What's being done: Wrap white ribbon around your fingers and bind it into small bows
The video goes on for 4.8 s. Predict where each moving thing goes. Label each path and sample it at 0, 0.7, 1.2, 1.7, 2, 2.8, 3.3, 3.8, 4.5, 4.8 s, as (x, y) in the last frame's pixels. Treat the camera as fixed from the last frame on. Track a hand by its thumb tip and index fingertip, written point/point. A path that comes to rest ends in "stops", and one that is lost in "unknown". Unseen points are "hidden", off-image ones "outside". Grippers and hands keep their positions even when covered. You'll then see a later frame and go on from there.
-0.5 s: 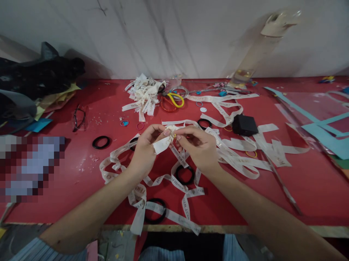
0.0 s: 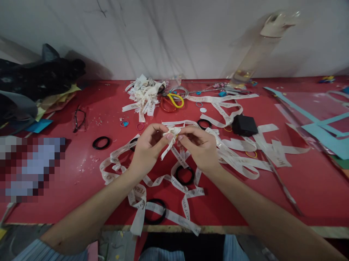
folded white printed ribbon piece: (171, 138) (172, 140) (171, 141) (173, 143) (172, 143) (173, 143) (175, 140) (182, 130) (180, 134) (180, 134)
left hand: (173, 133)/(167, 133) (172, 134)/(169, 132) (172, 134)/(166, 132) (173, 136)/(166, 133) (173, 134)/(167, 134) (174, 135)/(167, 134) (173, 135)/(167, 130) (173, 138)/(168, 129) (172, 143)/(177, 141) (175, 143)/(176, 143)
right hand: (179, 136)/(175, 134) (178, 138)/(171, 138) (176, 143)/(167, 136) (176, 143)/(168, 135) (174, 145)/(167, 132) (176, 141)/(170, 135) (174, 139)/(171, 131) (177, 138)/(176, 136) (173, 145)/(172, 146) (173, 146)/(171, 147)

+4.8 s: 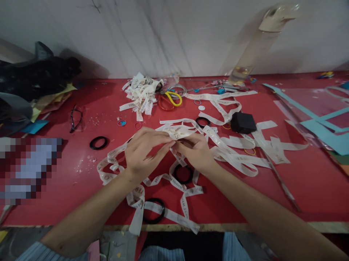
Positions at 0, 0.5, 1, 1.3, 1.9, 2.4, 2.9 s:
folded white printed ribbon piece: (177, 133) (175, 142) (169, 149) (166, 147) (168, 147) (166, 143) (159, 145)
left hand: (172, 142)/(173, 142) (167, 131)/(165, 128) (175, 138)/(174, 134) (173, 137)/(169, 138) (174, 141)/(171, 139) (171, 133)/(166, 134) (166, 135)/(163, 140)
right hand: (170, 144)/(169, 146) (176, 138)/(169, 138) (177, 141)/(171, 145) (176, 146)/(175, 139) (181, 139)/(184, 138) (182, 136)/(182, 136) (182, 139)/(183, 141)

